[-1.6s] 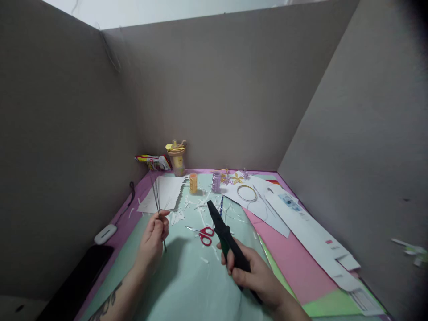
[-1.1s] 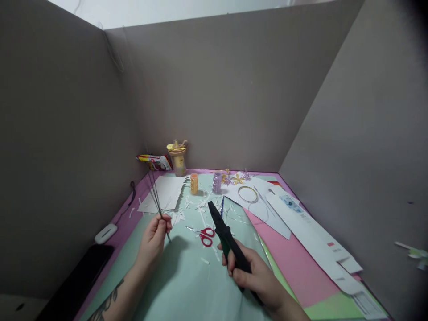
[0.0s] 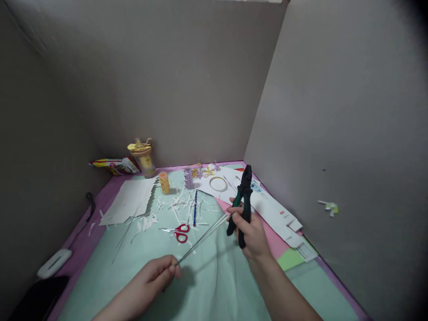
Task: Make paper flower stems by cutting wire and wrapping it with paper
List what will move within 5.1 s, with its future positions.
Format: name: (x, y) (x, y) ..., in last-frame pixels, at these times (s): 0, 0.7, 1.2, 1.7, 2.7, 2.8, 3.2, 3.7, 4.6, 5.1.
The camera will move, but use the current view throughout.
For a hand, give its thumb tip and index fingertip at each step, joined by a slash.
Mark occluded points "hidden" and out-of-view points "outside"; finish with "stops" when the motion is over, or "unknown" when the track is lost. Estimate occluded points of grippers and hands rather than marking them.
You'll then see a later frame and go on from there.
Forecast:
black pliers with green handles: (243, 198) (244, 200) (246, 196) (200, 220) (201, 218) (202, 218) (204, 217) stops
bundle of thin wires: (199, 241) (173, 222) (157, 219) (155, 191) (195, 198) (197, 197) (200, 197) (201, 197) (202, 200) (194, 202)
left hand: (181, 266)/(177, 283) (167, 246)/(169, 255) (153, 238)/(155, 243) (150, 201)/(155, 191) (176, 214)/(185, 208) (176, 212)/(186, 207) (179, 209)/(190, 204) (181, 212)/(193, 204) (184, 214)/(194, 207) (183, 215)/(193, 207)
right hand: (233, 212)/(230, 210) (232, 210)/(235, 213) (234, 209)/(238, 203) (201, 240)/(194, 224) (199, 241)/(195, 220) (200, 241)/(196, 221) (203, 242)/(198, 230) (207, 241)/(205, 238) (200, 240)/(202, 228) (202, 240)/(204, 231)

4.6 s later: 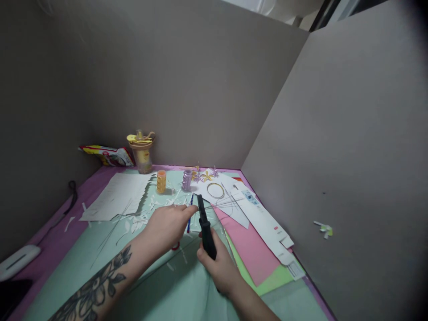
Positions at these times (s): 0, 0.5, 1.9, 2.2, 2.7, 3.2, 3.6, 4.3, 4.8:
black pliers with green handles: (205, 226) (206, 226) (226, 219) (196, 255) (177, 283) (233, 218) (260, 212) (256, 212) (249, 214)
bundle of thin wires: (206, 207) (198, 208) (189, 203) (198, 209) (145, 202) (113, 227) (109, 233) stops
left hand: (183, 220)/(194, 212) (183, 220)/(193, 213) (183, 206)/(187, 208) (199, 213)/(198, 217) (156, 183)/(161, 179) (129, 203)/(128, 203) (201, 226)/(205, 223) (202, 190)/(200, 187) (165, 204)/(165, 201)
right hand: (198, 250)/(199, 236) (199, 250)/(201, 240) (215, 237)/(217, 225) (204, 283)/(196, 258) outside/(176, 273) (226, 240)/(225, 218) (251, 219)/(252, 213) (248, 221)/(248, 210) (240, 222)/(240, 214)

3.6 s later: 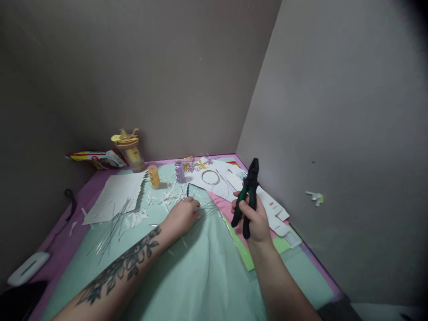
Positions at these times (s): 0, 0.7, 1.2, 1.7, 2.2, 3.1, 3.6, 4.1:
black pliers with green handles: (248, 192) (245, 192) (238, 195) stops
bundle of thin wires: (112, 230) (112, 230) (112, 230) (112, 230) (112, 230) (119, 213) (80, 218) hidden
left hand: (197, 213)/(201, 210) (191, 180)/(190, 176) (158, 198)/(158, 196) (148, 195)/(149, 192) (115, 212)/(113, 212) (115, 221)/(117, 220) (85, 213)/(84, 212) unknown
right hand: (240, 200)/(241, 193) (237, 201)/(238, 191) (230, 203)/(231, 196) stops

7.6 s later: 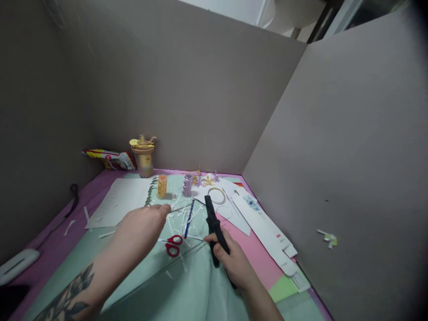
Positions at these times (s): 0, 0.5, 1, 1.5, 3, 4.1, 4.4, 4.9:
black pliers with green handles: (215, 228) (230, 224) (261, 216) (259, 222) (253, 227) stops
bundle of thin wires: (173, 210) (126, 197) (122, 206) stops
long thin wire: (171, 262) (171, 262) (171, 262) (195, 246) (134, 203) (95, 194) (100, 195) (93, 179)
left hand: (159, 216)/(162, 220) (124, 204)/(123, 207) (174, 222)/(168, 229) (197, 245)/(194, 246) (134, 199)/(139, 196) (88, 184)/(93, 178) (95, 188)/(100, 182) (88, 178)/(87, 173)
right hand: (214, 242)/(205, 239) (228, 231)/(219, 229) (266, 224)/(249, 218) (268, 220)/(254, 222) (257, 224)/(249, 224) stops

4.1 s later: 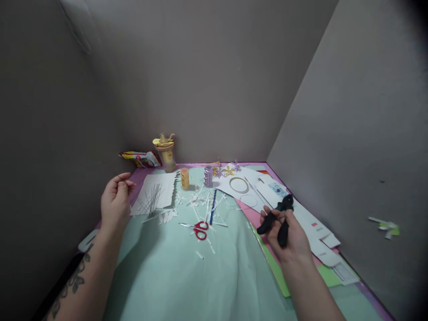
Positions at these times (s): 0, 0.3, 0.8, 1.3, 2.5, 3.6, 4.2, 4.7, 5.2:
long thin wire: (132, 187) (136, 188) (129, 175) (140, 164) (176, 262) (172, 204) (165, 210) (165, 212) (164, 215)
left hand: (127, 180)/(129, 175) (132, 182)/(135, 177) (125, 175)/(125, 171) (137, 162)/(138, 159) (165, 244)/(173, 246) (171, 196)/(172, 191) (169, 212)/(168, 209) (169, 218)/(169, 215) (170, 223)/(170, 220)
right hand: (284, 211)/(275, 212) (284, 211)/(275, 211) (284, 212)/(277, 213) (283, 212)/(276, 212) (284, 211)/(276, 213) (280, 210)/(274, 213) (279, 211)/(273, 214) (279, 211)/(273, 214) (274, 207)/(270, 214)

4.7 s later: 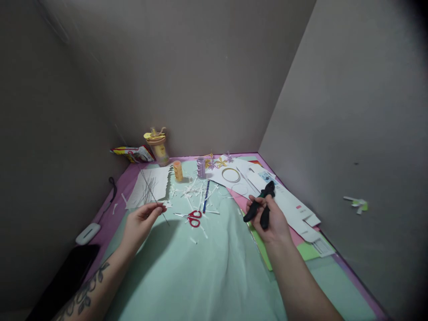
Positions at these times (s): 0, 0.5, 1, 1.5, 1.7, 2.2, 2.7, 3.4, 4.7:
black pliers with green handles: (263, 201) (261, 199) (259, 197) (231, 200) (232, 200) (233, 199) (234, 201) (238, 199) (231, 201)
long thin wire: (158, 203) (157, 206) (157, 203) (189, 180) (198, 179) (210, 190) (215, 191) (139, 177) (229, 187)
left hand: (162, 209)/(163, 206) (162, 213)/(163, 211) (163, 210)/(163, 209) (181, 188)/(183, 194) (187, 190)/(193, 194) (194, 201)/(198, 201) (194, 201)/(197, 201) (134, 186)/(141, 175) (206, 196)/(211, 200)
right hand: (266, 196)/(260, 200) (261, 193)/(257, 200) (254, 196)/(252, 201) (226, 221)/(222, 199) (228, 221)/(224, 198) (229, 219)/(224, 198) (231, 218)/(223, 211) (233, 214)/(227, 211) (231, 216)/(227, 218)

